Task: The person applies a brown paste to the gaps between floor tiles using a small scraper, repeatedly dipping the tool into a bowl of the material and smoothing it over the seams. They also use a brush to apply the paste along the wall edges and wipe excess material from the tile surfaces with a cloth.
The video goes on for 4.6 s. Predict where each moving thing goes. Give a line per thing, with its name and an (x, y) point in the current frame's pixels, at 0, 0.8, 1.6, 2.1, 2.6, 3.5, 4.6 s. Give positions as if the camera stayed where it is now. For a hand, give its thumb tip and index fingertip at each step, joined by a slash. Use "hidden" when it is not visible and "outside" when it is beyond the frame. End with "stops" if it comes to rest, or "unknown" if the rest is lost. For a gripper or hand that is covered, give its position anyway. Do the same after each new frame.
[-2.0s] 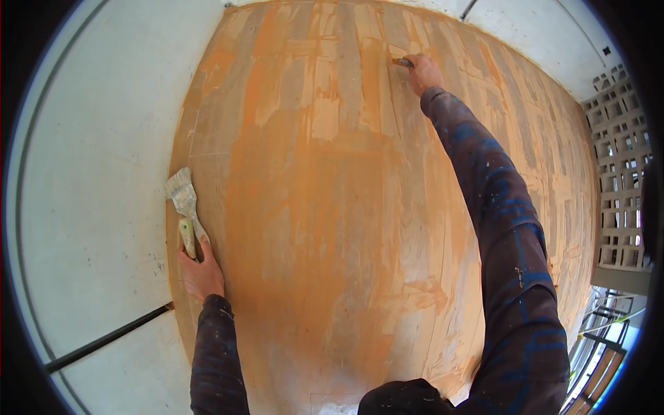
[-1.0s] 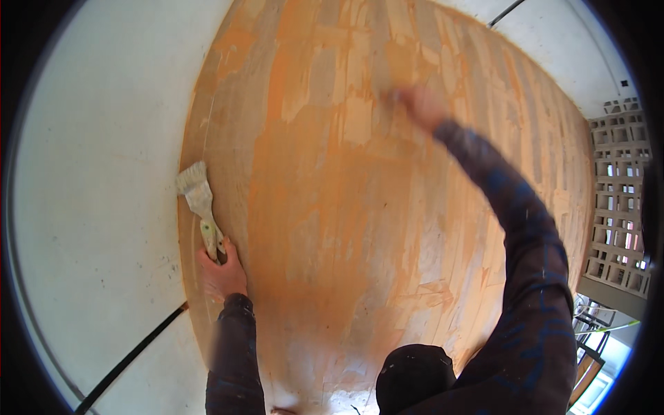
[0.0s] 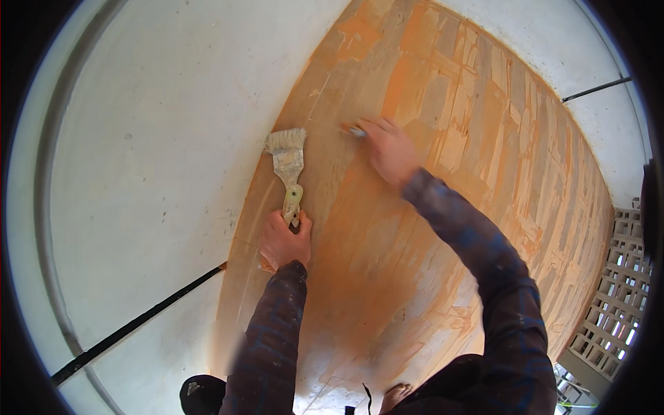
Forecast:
small paste-covered scraper: (353, 130) (329, 110) (331, 96) (364, 26) (330, 112) (335, 63) (337, 66)
left hand: (302, 213)/(283, 213) (311, 216)/(294, 219) (308, 220)/(290, 220) (307, 225)/(288, 226) (306, 224)/(287, 224) (305, 225)/(287, 225) (310, 221)/(291, 221)
right hand: (372, 143)/(360, 125) (340, 119)/(332, 102) (350, 100)/(333, 87) (372, 30)/(367, 24) (349, 119)/(337, 107) (348, 73)/(341, 60) (356, 71)/(339, 57)

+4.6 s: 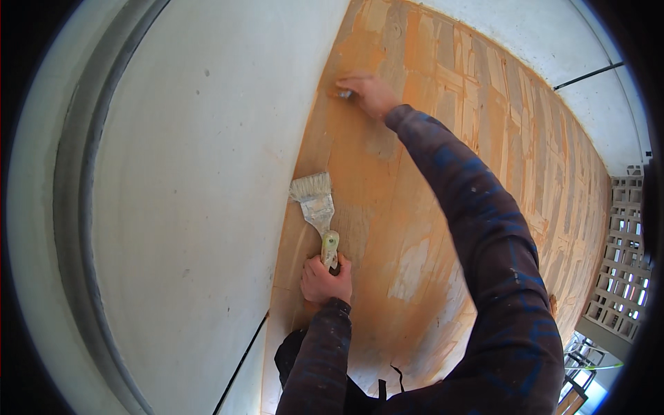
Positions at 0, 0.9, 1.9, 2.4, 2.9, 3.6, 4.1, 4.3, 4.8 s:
paintbrush and green-handled putty knife bunch: (325, 228) (327, 227) (325, 224) (333, 211) (321, 385) outside (315, 410) stops
small paste-covered scraper: (341, 93) (350, 68) (357, 108) (358, 130) (325, 158) (339, 218) (323, 246) (333, 226) (328, 207)
left hand: (340, 255)/(322, 258) (340, 256)/(322, 259) (337, 252)/(317, 252) (342, 241)/(322, 242) (320, 411)/(308, 403) outside outside stops
right hand: (362, 97)/(342, 83) (359, 76)/(351, 71) (373, 116)/(361, 103) (370, 133)/(358, 126) (340, 158)/(329, 155) (360, 210)/(337, 205) (341, 242)/(319, 240) (346, 228)/(331, 225) (346, 207)/(331, 203)

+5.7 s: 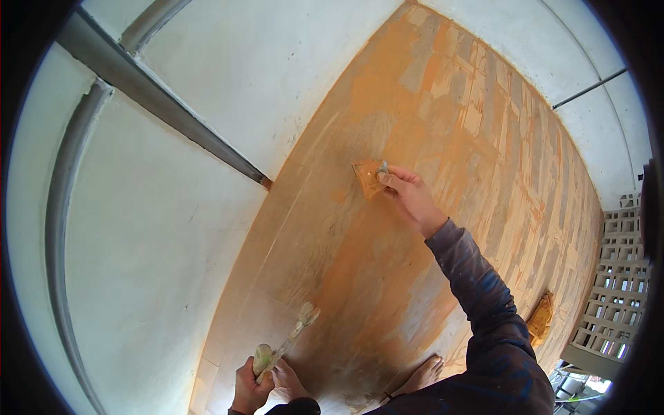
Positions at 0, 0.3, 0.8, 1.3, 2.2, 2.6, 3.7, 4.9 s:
paintbrush and green-handled putty knife bunch: (284, 342) (280, 348) (283, 346) (284, 347) (284, 346) (281, 350) (289, 355) (283, 360)
small paste-covered scraper: (370, 176) (355, 112) (342, 126) (328, 156) (314, 189) (338, 114) (305, 212) (289, 203)
left hand: (268, 372)/(263, 368) (270, 376)/(263, 372) (270, 372)/(265, 370) (269, 372)/(264, 368) (268, 371)/(265, 367) (265, 374)/(265, 371) (276, 382)/(272, 371) (273, 386)/(270, 378)
right hand: (381, 172)/(372, 169) (365, 121)/(361, 112) (357, 133)/(348, 123) (348, 154)/(334, 146) (326, 178)/(317, 173) (353, 120)/(344, 115) (321, 205)/(315, 195) (305, 198)/(294, 189)

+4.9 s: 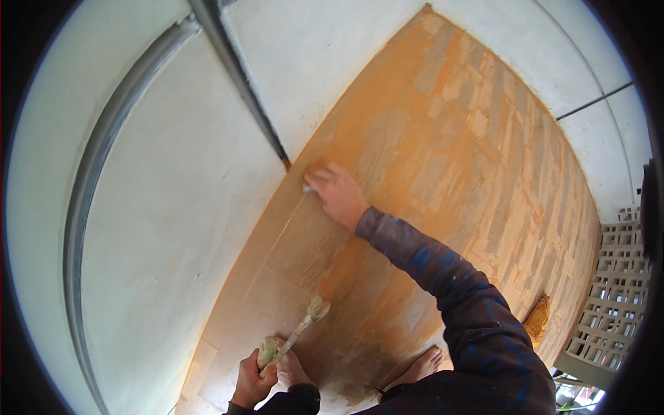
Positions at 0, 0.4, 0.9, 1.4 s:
small paste-covered scraper: (308, 185) (307, 201) (307, 202) (345, 180)
right hand: (324, 181)/(315, 171) (323, 200)/(312, 194) (326, 204)/(314, 194) (367, 170)/(346, 159)

